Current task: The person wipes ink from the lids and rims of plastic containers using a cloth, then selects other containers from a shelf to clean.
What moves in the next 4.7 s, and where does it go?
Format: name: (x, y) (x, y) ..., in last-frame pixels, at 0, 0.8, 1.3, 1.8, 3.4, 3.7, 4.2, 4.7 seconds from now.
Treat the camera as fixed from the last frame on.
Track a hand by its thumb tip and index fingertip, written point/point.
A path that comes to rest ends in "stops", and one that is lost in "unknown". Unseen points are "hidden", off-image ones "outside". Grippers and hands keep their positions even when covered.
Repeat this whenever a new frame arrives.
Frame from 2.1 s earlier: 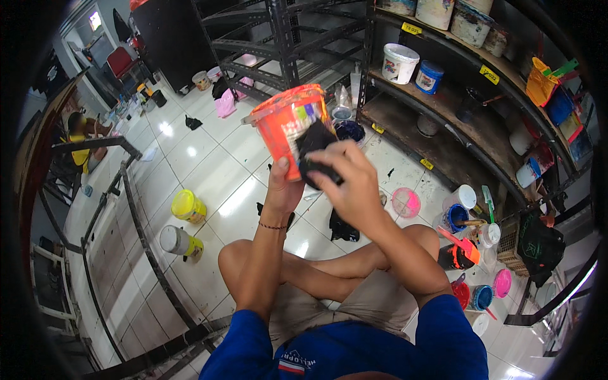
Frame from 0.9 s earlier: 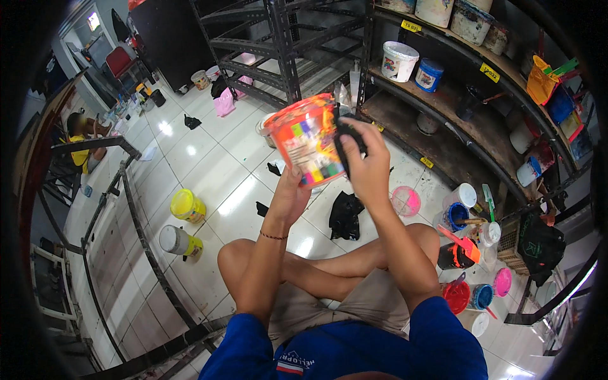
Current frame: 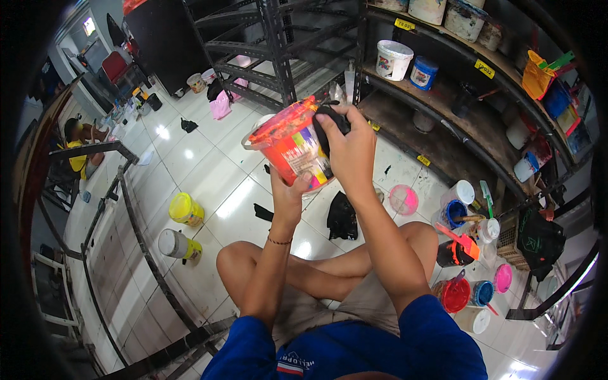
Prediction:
orange ink tub with colorful label: (295, 147) (281, 132) (271, 147) (286, 149) (269, 105) (280, 104) (272, 134) (282, 148)
crumpled ink-stained black rag: (329, 125) (308, 116) (286, 151) (306, 128) (364, 143) (346, 152) (349, 155) (353, 163)
left hand: (307, 172)/(291, 148) (273, 160)/(294, 134) (263, 171)/(277, 149) (275, 170)/(286, 147) (230, 139)/(287, 101) (239, 136)/(293, 100) (242, 175)/(305, 126) (266, 167)/(297, 137)
right hand: (321, 119)/(329, 114) (302, 141)/(307, 115) (281, 164)/(278, 147) (298, 137)/(300, 122) (353, 149)/(358, 132) (342, 165)/(347, 149) (342, 154)/(345, 146) (338, 170)/(341, 139)

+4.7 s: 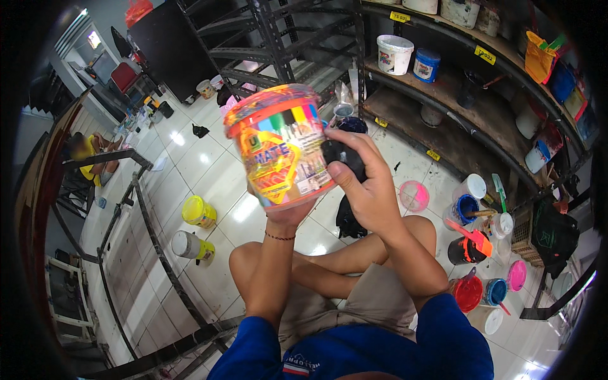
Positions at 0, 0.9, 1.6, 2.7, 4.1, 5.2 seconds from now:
orange ink tub with colorful label: (280, 147) (314, 166) (307, 163) (326, 136) (294, 157) (328, 156)
crumpled ink-stained black rag: (344, 158) (355, 123) (346, 134) (292, 143) (301, 136) (367, 113)
left hand: (265, 166)/(295, 136) (310, 201)/(310, 161) (323, 193)/(298, 161) (321, 176)/(292, 154) (321, 174)/(283, 153) (321, 182)/(325, 151)
right hand: (329, 165)/(331, 135) (359, 119)/(354, 106) (348, 136)/(348, 122) (290, 165)/(286, 143) (326, 157)/(330, 140) (367, 122)/(366, 109)

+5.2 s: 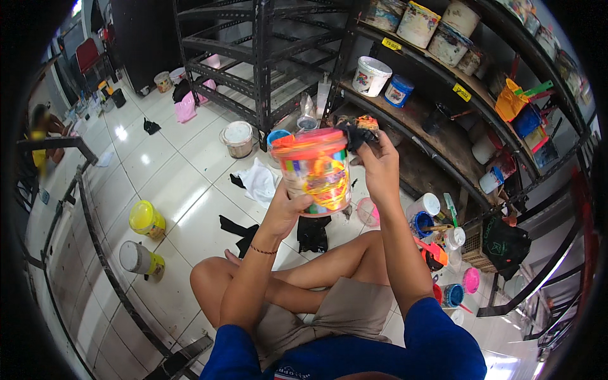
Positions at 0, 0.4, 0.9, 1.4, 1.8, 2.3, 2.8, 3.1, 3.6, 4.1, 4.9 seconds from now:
orange ink tub with colorful label: (314, 171) (281, 165) (271, 164) (273, 166) (298, 171) (285, 174) (277, 170) (272, 167) (276, 170) (283, 190) (301, 175)
crumpled ink-stained black rag: (359, 132) (263, 150) (249, 157) (302, 148) (328, 151) (295, 153) (273, 161) (308, 141) (274, 163) (259, 150) (310, 107)
left hand: (311, 198)/(306, 165) (305, 190)/(268, 166) (302, 189)/(253, 167) (296, 189)/(260, 170) (290, 195)/(283, 171) (305, 198)/(270, 166) (301, 194)/(253, 168) (295, 191)/(246, 167) (299, 193)/(253, 166) (299, 197)/(269, 169) (308, 203)/(270, 173)
right hand: (359, 141)/(358, 128) (318, 164)/(319, 149) (292, 170)/(289, 153) (336, 156)/(334, 146) (352, 162)/(350, 153) (329, 162)/(330, 149) (303, 171)/(305, 160) (339, 149)/(333, 143) (305, 174)/(309, 162) (284, 160)/(287, 151) (334, 109)/(334, 109)

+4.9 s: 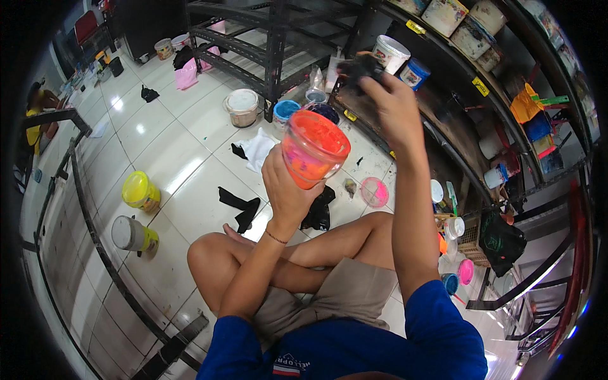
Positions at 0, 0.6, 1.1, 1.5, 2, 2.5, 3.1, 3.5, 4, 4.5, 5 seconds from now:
orange ink tub with colorful label: (314, 148) (316, 149) (312, 151) (282, 140) (250, 132) (241, 109) (245, 143) (221, 149) (206, 164) (213, 161) (212, 162)
crumpled ink-stained black rag: (359, 73) (375, 125) (390, 126) (377, 129) (359, 158) (353, 159) stops
black cloth strip: (242, 206) (242, 206) (242, 206) (242, 206) (242, 206) (242, 206) (242, 206) (242, 206) (266, 190) (396, 173) (392, 204)
left hand: (319, 178)/(282, 143) (281, 155)/(302, 146) (323, 201)/(293, 144) (301, 184)/(273, 145) (273, 162)/(235, 137) (255, 136)/(230, 113) (259, 162)/(237, 147) (240, 160)/(215, 152) (228, 171)/(204, 169) (255, 176)/(231, 163) (261, 176)/(238, 169)
right hand: (361, 81)/(358, 82) (379, 140)/(373, 122) (401, 141)/(389, 122) (376, 138)/(372, 133) (358, 161)/(364, 163) (386, 180)/(388, 181) (382, 187)/(380, 197) (345, 171)/(349, 170) (249, 218)/(245, 211) (390, 169)/(389, 170) (392, 194)/(396, 198)

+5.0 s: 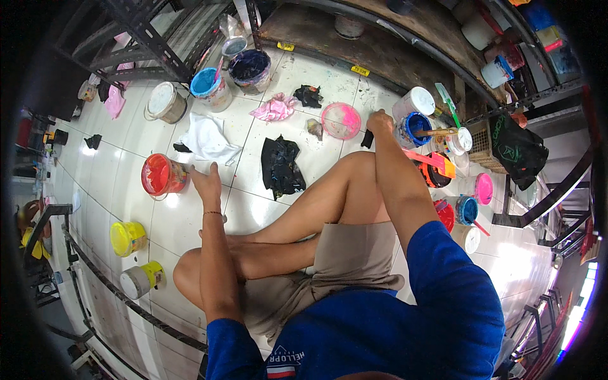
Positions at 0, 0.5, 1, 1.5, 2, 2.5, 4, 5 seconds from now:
black cloth strip: (368, 139) (366, 137) (352, 135) (351, 132) (328, 109) (228, 202) (83, 320) (47, 175)
clear lid with pink ink: (341, 121) (341, 121) (330, 119) (329, 117) (289, 56) (151, 170) (97, 210) (58, 255)
left hand: (214, 162)/(191, 166) (212, 156)/(192, 160) (210, 158)/(193, 161) (214, 157)/(201, 157) (237, 143)/(238, 128) (218, 165)/(221, 143) (224, 183)/(205, 173) (178, 198)/(159, 199)
right hand: (372, 115)/(379, 118) (371, 112)/(378, 114) (349, 119)/(354, 125) (348, 116)/(353, 121) (344, 63)/(335, 72) (275, 104)/(269, 114) (194, 174)/(168, 165) (141, 32)/(149, 8)

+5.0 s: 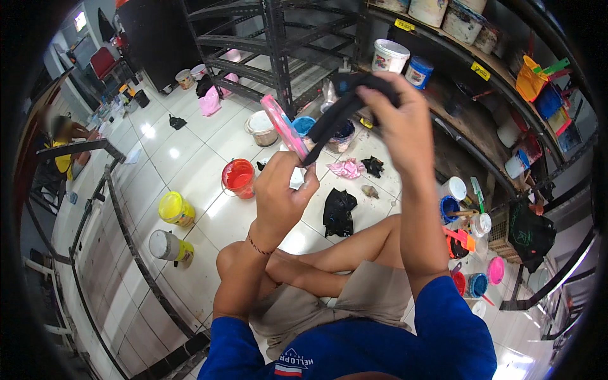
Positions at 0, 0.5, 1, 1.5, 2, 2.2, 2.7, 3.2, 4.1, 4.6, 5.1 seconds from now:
black cloth strip: (346, 104) (338, 108) (324, 115) (329, 130) (336, 137) (325, 132) (326, 136) (300, 147) (328, 133) (339, 133) (331, 147)
clear lid with pink ink: (285, 128) (299, 134) (306, 142) (316, 166) (284, 121) (283, 115) (293, 124) (285, 129) (289, 135) (300, 111) (289, 113)
left hand: (310, 172)/(304, 164) (322, 169)/(316, 161) (310, 183)/(310, 176) (315, 207)/(317, 196) (264, 160)/(258, 137) (263, 140)/(263, 122) (281, 140)/(283, 129) (283, 148)/(281, 138) (246, 157)/(256, 142) (249, 156)/(275, 149) (271, 156)/(274, 141)
right hand: (361, 90)/(360, 80) (331, 106)/(343, 89) (309, 106)/(312, 103) (308, 108)/(309, 112) (325, 109)/(314, 105) (337, 116)/(334, 109) (324, 137)/(330, 133) (305, 150)/(312, 143) (339, 117)/(326, 112) (344, 125)/(337, 112) (340, 137)/(336, 121)

